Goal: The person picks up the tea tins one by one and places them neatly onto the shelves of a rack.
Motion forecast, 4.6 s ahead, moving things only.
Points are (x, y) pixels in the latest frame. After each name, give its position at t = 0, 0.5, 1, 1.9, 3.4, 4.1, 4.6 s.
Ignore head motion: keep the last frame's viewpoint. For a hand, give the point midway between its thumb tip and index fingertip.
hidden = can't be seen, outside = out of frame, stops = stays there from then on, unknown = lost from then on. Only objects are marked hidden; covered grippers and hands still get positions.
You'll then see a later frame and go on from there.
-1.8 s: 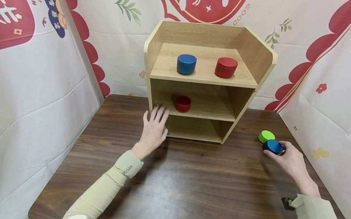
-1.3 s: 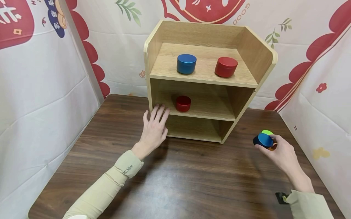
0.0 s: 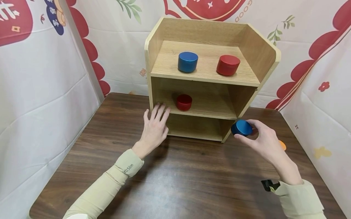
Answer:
small blue tea tin: (242, 128) (229, 122) (220, 110) (215, 103) stops
right hand: (246, 129) (234, 122) (224, 110) (220, 102) (265, 122) (284, 140) (285, 145)

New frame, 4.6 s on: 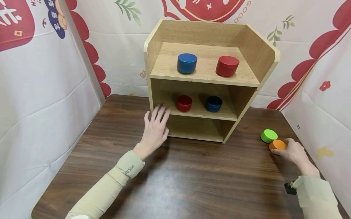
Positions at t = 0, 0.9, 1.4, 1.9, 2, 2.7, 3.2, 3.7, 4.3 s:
orange tea tin: (278, 146) (278, 145) (272, 136) (256, 138) (253, 138) (228, 141) (211, 136) (197, 131) (189, 127)
right hand: (286, 145) (285, 144) (278, 136) (262, 138) (258, 139) (234, 143) (216, 137) (203, 131) (194, 126)

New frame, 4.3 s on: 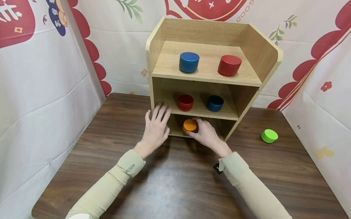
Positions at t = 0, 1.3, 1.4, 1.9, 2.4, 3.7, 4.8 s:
green tea tin: (269, 136) (269, 136) (269, 136) (269, 136) (269, 136) (269, 136) (263, 131)
right hand: (195, 126) (188, 127) (188, 127) (196, 128) (226, 140) (275, 135) (269, 131)

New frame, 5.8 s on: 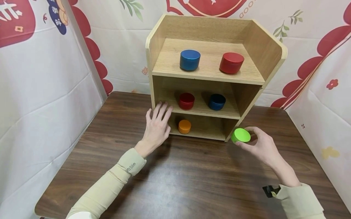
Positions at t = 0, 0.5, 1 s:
green tea tin: (241, 137) (218, 133) (211, 129)
right hand: (246, 137) (223, 133) (217, 128)

